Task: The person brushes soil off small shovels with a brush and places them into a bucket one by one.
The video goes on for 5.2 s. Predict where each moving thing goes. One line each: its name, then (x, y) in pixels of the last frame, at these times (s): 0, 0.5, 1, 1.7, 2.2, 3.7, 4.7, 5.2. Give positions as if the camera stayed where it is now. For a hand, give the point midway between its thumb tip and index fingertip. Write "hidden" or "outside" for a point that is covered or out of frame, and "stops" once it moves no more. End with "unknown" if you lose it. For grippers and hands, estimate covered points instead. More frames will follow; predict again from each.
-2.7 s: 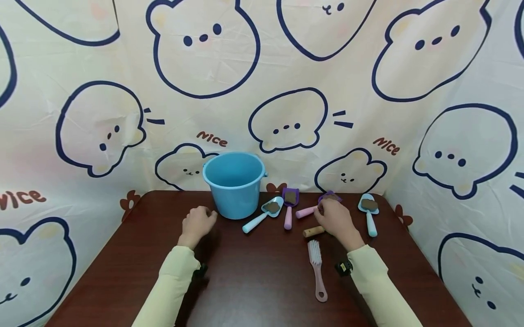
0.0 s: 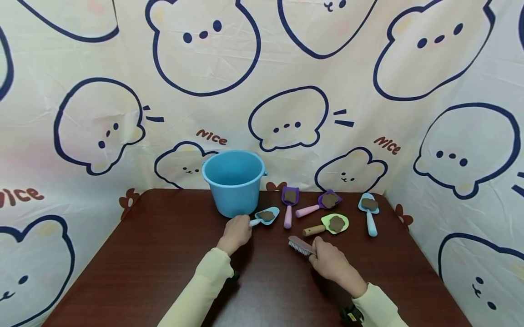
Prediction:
pink scrub brush: (313, 253) (308, 243) (298, 225) (279, 228) (275, 230) (278, 230) (284, 226) (286, 225)
right hand: (308, 255) (299, 241) (288, 222) (269, 225) (265, 230) (270, 234) (276, 231) (278, 228)

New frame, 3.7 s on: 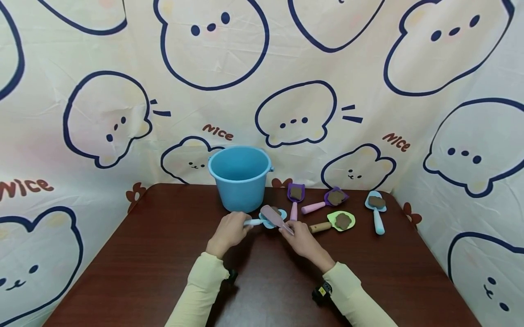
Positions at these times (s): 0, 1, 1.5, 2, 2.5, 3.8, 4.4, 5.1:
pink scrub brush: (284, 226) (290, 223) (292, 222) (294, 219) (289, 223) (288, 225) (292, 222) (297, 218)
right hand: (275, 230) (282, 227) (284, 225) (285, 222) (279, 226) (279, 230) (283, 224) (288, 221)

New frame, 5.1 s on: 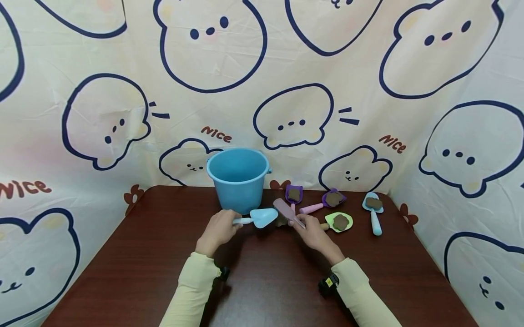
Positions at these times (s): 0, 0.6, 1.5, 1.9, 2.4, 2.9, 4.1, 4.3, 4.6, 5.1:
pink scrub brush: (295, 219) (291, 219) (281, 227) (285, 226) (289, 223) (292, 222) (301, 216) (301, 215) (299, 212) (296, 215)
right hand: (286, 222) (282, 222) (271, 231) (276, 229) (280, 227) (283, 223) (292, 222) stops

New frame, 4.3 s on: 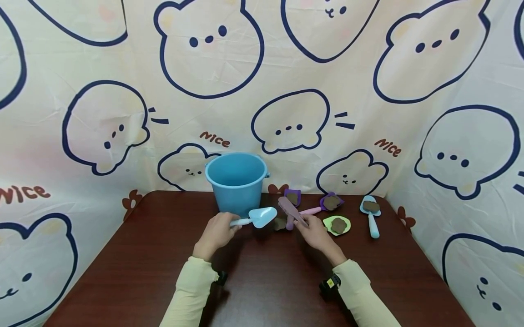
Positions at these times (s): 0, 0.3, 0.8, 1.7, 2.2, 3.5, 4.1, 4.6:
light blue toy shovel: (252, 220) (253, 219) (256, 217) (264, 219) (264, 218) (259, 217) (262, 216) (264, 217)
pink scrub brush: (299, 218) (297, 215) (294, 218) (285, 232) (283, 234) (294, 222) (286, 231) (282, 235)
left hand: (236, 226) (237, 225) (240, 224) (246, 224) (248, 225) (243, 225) (245, 223) (248, 223)
right hand: (291, 225) (293, 224) (291, 226) (276, 238) (273, 238) (285, 226) (279, 234) (275, 238)

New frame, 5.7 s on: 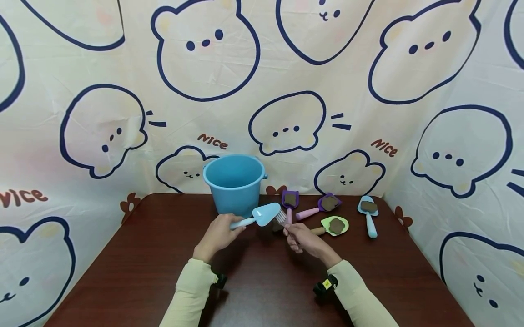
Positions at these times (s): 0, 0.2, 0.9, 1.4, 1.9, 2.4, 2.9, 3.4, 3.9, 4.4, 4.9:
pink scrub brush: (288, 227) (289, 227) (287, 229) (282, 234) (282, 235) (285, 231) (288, 228) (290, 225) (290, 225) (283, 234) (281, 236)
right hand: (281, 232) (282, 230) (279, 233) (274, 238) (273, 237) (277, 233) (280, 230) (283, 228) (283, 228) (274, 238) (272, 240)

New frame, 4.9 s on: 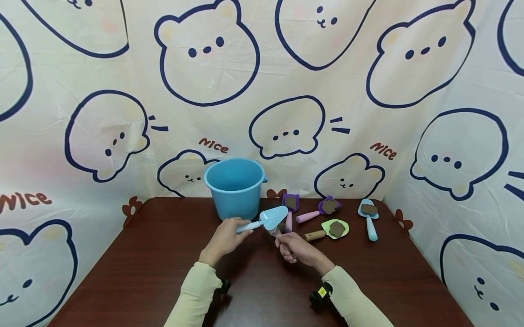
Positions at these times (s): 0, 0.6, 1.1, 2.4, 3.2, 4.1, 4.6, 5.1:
light blue toy shovel: (263, 222) (261, 222) (259, 222) (252, 196) (239, 173) (236, 174) (235, 178) (233, 189)
pink scrub brush: (281, 238) (285, 235) (289, 230) (291, 238) (296, 245) (299, 244) stops
left hand: (247, 229) (246, 229) (243, 230) (236, 206) (225, 181) (226, 177) (224, 177) (225, 182)
right hand: (272, 242) (276, 238) (282, 232) (286, 244) (292, 252) stops

